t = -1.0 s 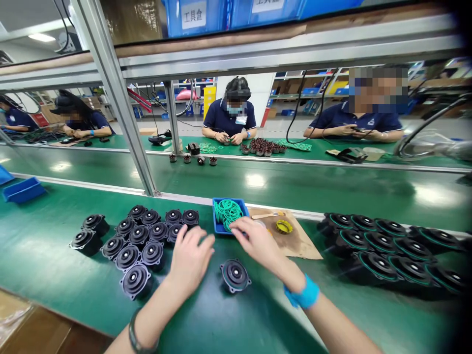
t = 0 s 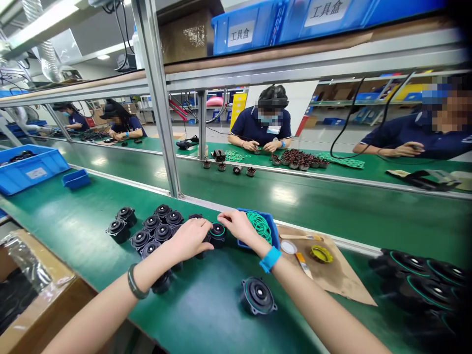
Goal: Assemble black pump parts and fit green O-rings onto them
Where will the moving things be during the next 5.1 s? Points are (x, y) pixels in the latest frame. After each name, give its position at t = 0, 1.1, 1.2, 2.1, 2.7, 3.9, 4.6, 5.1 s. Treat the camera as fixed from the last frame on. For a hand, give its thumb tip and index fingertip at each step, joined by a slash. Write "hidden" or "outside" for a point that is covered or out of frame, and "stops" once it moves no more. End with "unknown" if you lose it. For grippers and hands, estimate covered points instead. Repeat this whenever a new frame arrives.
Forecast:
black pump housing: (217, 233) (221, 232) (223, 230) (226, 234) stops
black pump housing: (195, 218) (195, 218) (195, 218) (195, 218) (195, 218) (197, 222) (203, 216) (205, 217)
green O-ring: hidden hidden hidden hidden (245, 226) (196, 220) (203, 215) (205, 217)
left hand: (211, 248)/(212, 231) (219, 241)/(218, 235) (222, 243)/(217, 233) (221, 242)/(219, 236) (222, 243)/(224, 243) (191, 233)/(192, 225) (195, 218)/(198, 220) (199, 222)/(199, 219)
right hand: (221, 218)/(216, 222) (226, 238)/(224, 229) (226, 237)/(225, 225) (231, 238)/(231, 236) (244, 226)/(240, 227) (202, 215)/(196, 215) (207, 219)/(204, 212) (211, 221)/(209, 215)

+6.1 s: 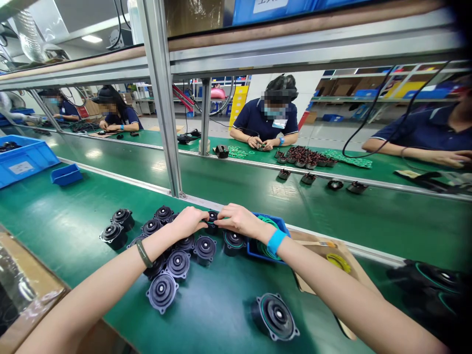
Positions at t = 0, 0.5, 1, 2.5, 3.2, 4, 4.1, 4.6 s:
green O-ring: hidden hidden hidden hidden hidden (268, 220) (271, 220) (199, 236)
left hand: (206, 227)/(207, 223) (206, 224)/(206, 223) (210, 223)/(207, 222) (213, 221)/(216, 210) (213, 222)/(212, 210) (201, 227)/(201, 215) (198, 229)/(200, 217) (201, 232)/(200, 226)

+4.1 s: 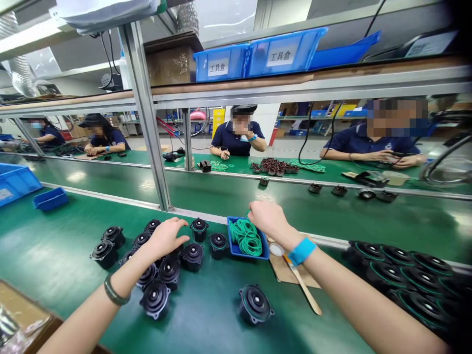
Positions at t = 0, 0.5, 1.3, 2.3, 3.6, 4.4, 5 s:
black pump housing: (192, 256) (192, 256) (195, 254) (202, 270) stops
green O-ring: (247, 221) (188, 242) (193, 254) (199, 267) stops
left hand: (187, 236)/(188, 225) (189, 237)/(188, 234) (189, 264)/(185, 255) (199, 284)/(191, 279) (187, 294)/(199, 281) (154, 250)/(160, 247) (115, 247)/(116, 235)
right hand: (253, 212)/(250, 214) (195, 236)/(191, 239) (200, 260)/(197, 251) (208, 277)/(204, 269) (241, 242)/(236, 240) (250, 229)/(246, 231) (250, 230)/(251, 233)

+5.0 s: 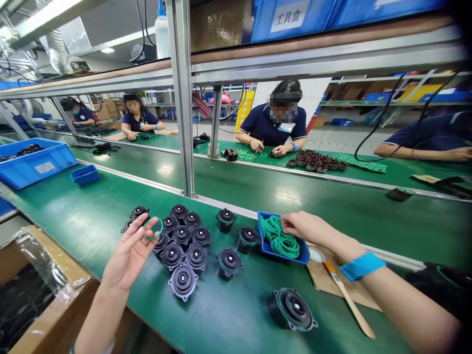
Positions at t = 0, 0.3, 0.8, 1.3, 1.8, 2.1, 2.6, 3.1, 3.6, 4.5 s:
black pump housing: (183, 281) (183, 281) (195, 301) (201, 311) (203, 308) stops
green O-ring: (153, 228) (140, 247) (171, 281) (175, 294) (191, 292) (191, 299) (187, 303) (188, 303) (193, 294) (193, 293)
green O-ring: hidden (280, 218) (200, 299) (200, 310) stops
green O-ring: hidden hidden hidden hidden hidden hidden hidden (282, 234) (287, 230) (252, 331)
left hand: (147, 228)/(146, 216) (161, 260)/(164, 254) (199, 314)/(184, 275) (195, 335)/(192, 312) (201, 336)/(196, 311) (199, 330)/(196, 319) (194, 332)/(196, 318) (196, 332)/(194, 317) (201, 337)/(195, 317) (187, 312)/(191, 316)
right hand: (286, 229)/(288, 232) (280, 217)/(282, 221) (206, 281)/(206, 290) (211, 293)/(199, 292) (217, 323)/(212, 310) (222, 331)/(211, 326) (223, 350)/(207, 335) (280, 231)/(285, 230) (288, 225)/(291, 227) (230, 306)/(229, 309)

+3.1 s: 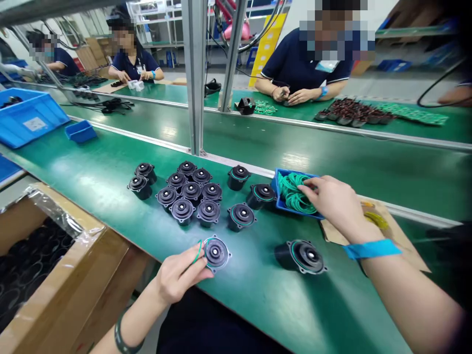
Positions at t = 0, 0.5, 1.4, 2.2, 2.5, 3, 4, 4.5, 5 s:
black pump housing: (209, 211) (209, 211) (209, 211) (209, 211) (209, 211) (209, 211) (208, 210) (208, 223) (207, 222)
green O-ring: (200, 250) (205, 243) (205, 241) (211, 253) (212, 252) (211, 251) hidden hidden hidden
green O-ring: (301, 189) (309, 183) (269, 274) (231, 273) (231, 273) (230, 276) (208, 210) (208, 225) (207, 223)
left hand: (208, 271)/(206, 261) (214, 276)/(207, 261) (200, 257)/(203, 260) (205, 259)/(213, 241) (206, 260)/(209, 243) (199, 258)/(202, 257) (203, 220)/(202, 210) (201, 231)/(202, 216) (201, 229)/(200, 224)
right hand: (300, 185)/(305, 184) (312, 179)/(315, 181) (246, 254)/(243, 256) (219, 269)/(220, 241) (219, 269)/(219, 241) (219, 270)/(219, 243) (216, 200)/(210, 197) (217, 219)/(208, 215) (216, 229)/(214, 225)

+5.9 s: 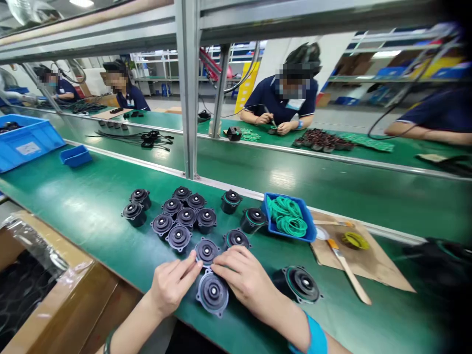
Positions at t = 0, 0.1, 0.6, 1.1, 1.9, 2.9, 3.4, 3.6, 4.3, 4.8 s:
black pump housing: (206, 218) (206, 218) (206, 218) (206, 218) (212, 222) (218, 220) (218, 214) stops
green O-ring: hidden hidden (300, 224) (297, 222) (211, 219) (219, 220) (218, 216) stops
green O-ring: hidden hidden hidden hidden hidden hidden hidden hidden (272, 198) (301, 199)
left hand: (193, 269)/(201, 262) (191, 266)/(201, 262) (160, 236)/(162, 229) (175, 228)/(179, 223) (205, 224)/(204, 208) (210, 223)/(208, 225) (211, 214)/(209, 220) (210, 215)/(210, 221) (207, 212)/(213, 213) (183, 186)/(184, 180)
right hand: (218, 274)/(208, 271) (229, 259)/(220, 258) (303, 218)/(304, 226) (302, 222)/(302, 229) (217, 210)/(214, 213) (223, 230)/(230, 226) (223, 220)/(225, 220) (224, 219)/(226, 222) (267, 200)/(269, 200) (303, 191)/(301, 198)

